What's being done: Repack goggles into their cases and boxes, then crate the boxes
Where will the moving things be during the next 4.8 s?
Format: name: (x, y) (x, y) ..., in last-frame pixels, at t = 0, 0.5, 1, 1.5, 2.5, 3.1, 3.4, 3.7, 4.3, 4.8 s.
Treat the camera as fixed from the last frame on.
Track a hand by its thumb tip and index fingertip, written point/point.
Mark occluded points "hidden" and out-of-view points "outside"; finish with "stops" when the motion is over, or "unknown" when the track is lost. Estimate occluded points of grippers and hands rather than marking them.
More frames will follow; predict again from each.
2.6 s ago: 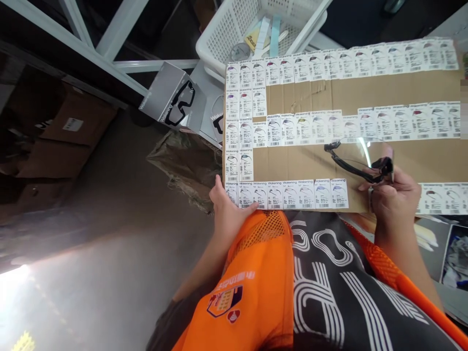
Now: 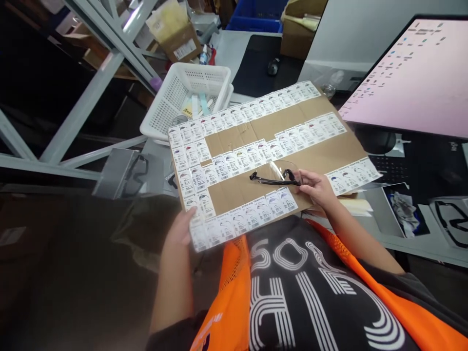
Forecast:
cardboard sheet with labels: (265, 161) (246, 163) (127, 100) (158, 71) (356, 61) stops
clear goggles with black arms: (275, 175) (296, 174) (355, 162) (399, 187) (358, 192) (371, 196) (370, 180) (358, 174) (432, 210) outside
left hand: (200, 208)/(200, 205) (190, 220)/(187, 212) (120, 215)/(122, 199) (145, 137)/(158, 129) (303, 176)/(299, 154) (361, 196)/(357, 159) (363, 175)/(349, 175) (354, 172)/(341, 174) (414, 189)/(391, 201) (412, 228)/(407, 233)
right hand: (296, 188)/(293, 173) (319, 192)/(314, 173) (385, 193)/(372, 163) (423, 218)/(418, 195) (366, 215)/(376, 204) (384, 215)/(381, 201) (395, 200)/(375, 185) (387, 183)/(365, 183) (451, 239)/(423, 237) outside

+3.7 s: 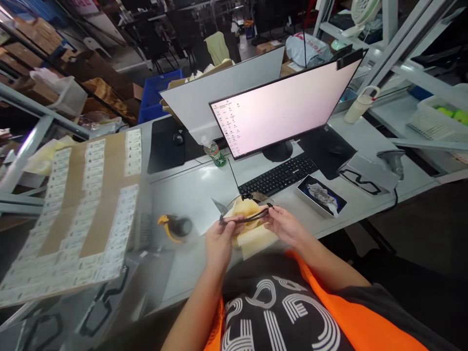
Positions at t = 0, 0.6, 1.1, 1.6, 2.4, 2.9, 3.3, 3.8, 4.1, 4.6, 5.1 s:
clear goggles with black arms: (246, 213) (307, 211) (427, 215) outside (376, 200) (330, 201) (283, 216) (243, 241) (219, 254) (212, 287) (270, 240)
white protective strip: hidden hidden hidden (331, 200) (297, 223) (290, 238) (254, 241) (230, 278) (197, 296) (208, 287) (264, 239)
left hand: (234, 221)/(236, 219) (280, 208)/(282, 219) (335, 210)/(336, 215) (333, 204)/(336, 206) (306, 219)/(298, 213) (280, 219)/(278, 218) (256, 227)/(249, 214) (224, 260)/(208, 232) (189, 283)/(198, 285) (178, 310)/(187, 305) (222, 266)/(226, 262)
right hand: (268, 208)/(263, 211) (328, 230)/(321, 233) outside/(457, 245) outside (413, 240)/(402, 237) (364, 237)/(358, 232) (312, 237)/(308, 235) (267, 247)/(269, 245) (242, 251)/(245, 249) (233, 272)/(239, 260) (297, 254)/(296, 240)

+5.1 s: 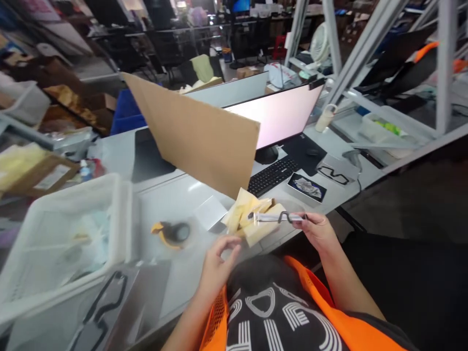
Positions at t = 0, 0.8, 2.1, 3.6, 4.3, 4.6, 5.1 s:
clear goggles with black arms: (278, 217) (361, 197) (289, 210) (289, 233) (278, 226) (274, 226) (273, 228)
white protective strip: (272, 217) (359, 198) (297, 209) (292, 234) hidden hidden hidden
grey drawstring pouch: (307, 187) (310, 187) (258, 217) (265, 215) (263, 212) (258, 210) (257, 217)
left hand: (239, 246)/(241, 244) (302, 185)/(298, 178) (261, 242)/(259, 234) (271, 225)/(276, 223) (263, 229)/(257, 226) (258, 225)/(254, 231) (258, 231)/(256, 241)
right hand: (302, 221)/(298, 214) (381, 210)/(382, 206) (312, 213)/(311, 208) (310, 251)/(302, 243) (293, 237)/(291, 233) (287, 242)/(285, 241) (289, 238)/(282, 234)

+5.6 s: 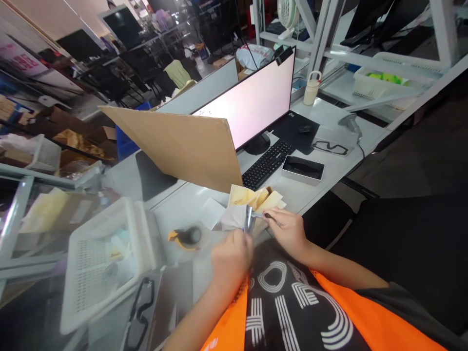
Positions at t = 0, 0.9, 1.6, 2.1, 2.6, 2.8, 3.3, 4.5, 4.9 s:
grey drawstring pouch: (238, 220) (233, 243) (245, 236) (249, 220) (268, 208) (261, 204) (255, 209) (257, 200) (257, 200)
black goggles case: (303, 167) (303, 167) (303, 167) (303, 167) (303, 167) (303, 167) (301, 167) (291, 171) (286, 190)
left hand: (240, 232)/(241, 244) (227, 245)/(232, 258) unknown
right hand: (266, 215)/(260, 214) (245, 243)/(239, 234) (285, 212)/(281, 213) (277, 177)/(272, 183) (272, 164)/(267, 173) (280, 172)/(279, 175) (302, 177)/(299, 171) (289, 180)/(293, 183) (282, 195)/(285, 197)

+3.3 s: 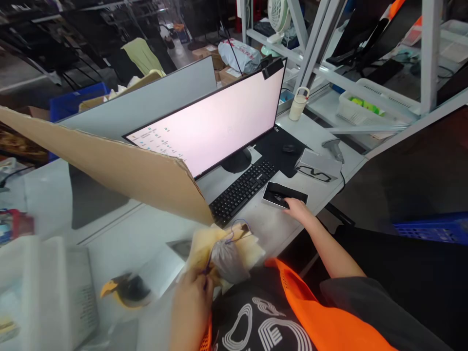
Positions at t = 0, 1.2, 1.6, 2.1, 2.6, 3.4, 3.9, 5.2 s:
grey drawstring pouch: (228, 259) (230, 257) (230, 257) (227, 256) (230, 252) (245, 254) hidden hidden
black goggles case: (285, 196) (275, 212) (268, 225) stops
white leaflet with blue print: hidden (281, 196) (281, 196) (278, 196) (273, 191) (267, 204) (237, 243) (244, 251)
left hand: (209, 273)/(209, 284) (213, 266)/(201, 256) (225, 270)/(208, 254) (239, 268)/(209, 249) (234, 262)/(215, 241) (239, 265)/(237, 241) (223, 255)/(228, 241) (245, 264)/(235, 243)
right hand: (285, 209)/(283, 201) (272, 227)/(277, 231) (263, 234)/(266, 236) (272, 199)/(268, 203) (281, 191)/(274, 196) (279, 208)/(276, 208) (262, 243)/(261, 250) (251, 261)/(242, 230)

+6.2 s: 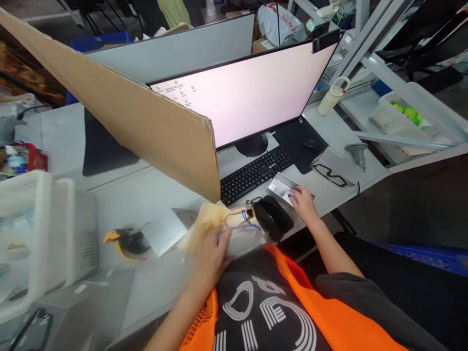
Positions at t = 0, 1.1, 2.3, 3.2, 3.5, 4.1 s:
grey drawstring pouch: (243, 240) (229, 241) (264, 243) outside outside outside
black goggles case: (273, 216) (275, 219) (273, 214) (207, 255) (186, 264) (189, 275)
left hand: (225, 251)/(230, 229) (224, 255)/(214, 236) (239, 260)/(240, 254) (165, 321)/(193, 292) (141, 323)/(166, 290) outside/(146, 311)
right hand: (292, 196)/(290, 190) (283, 216)/(279, 211) (282, 248)/(269, 234) outside outside/(197, 305) outside

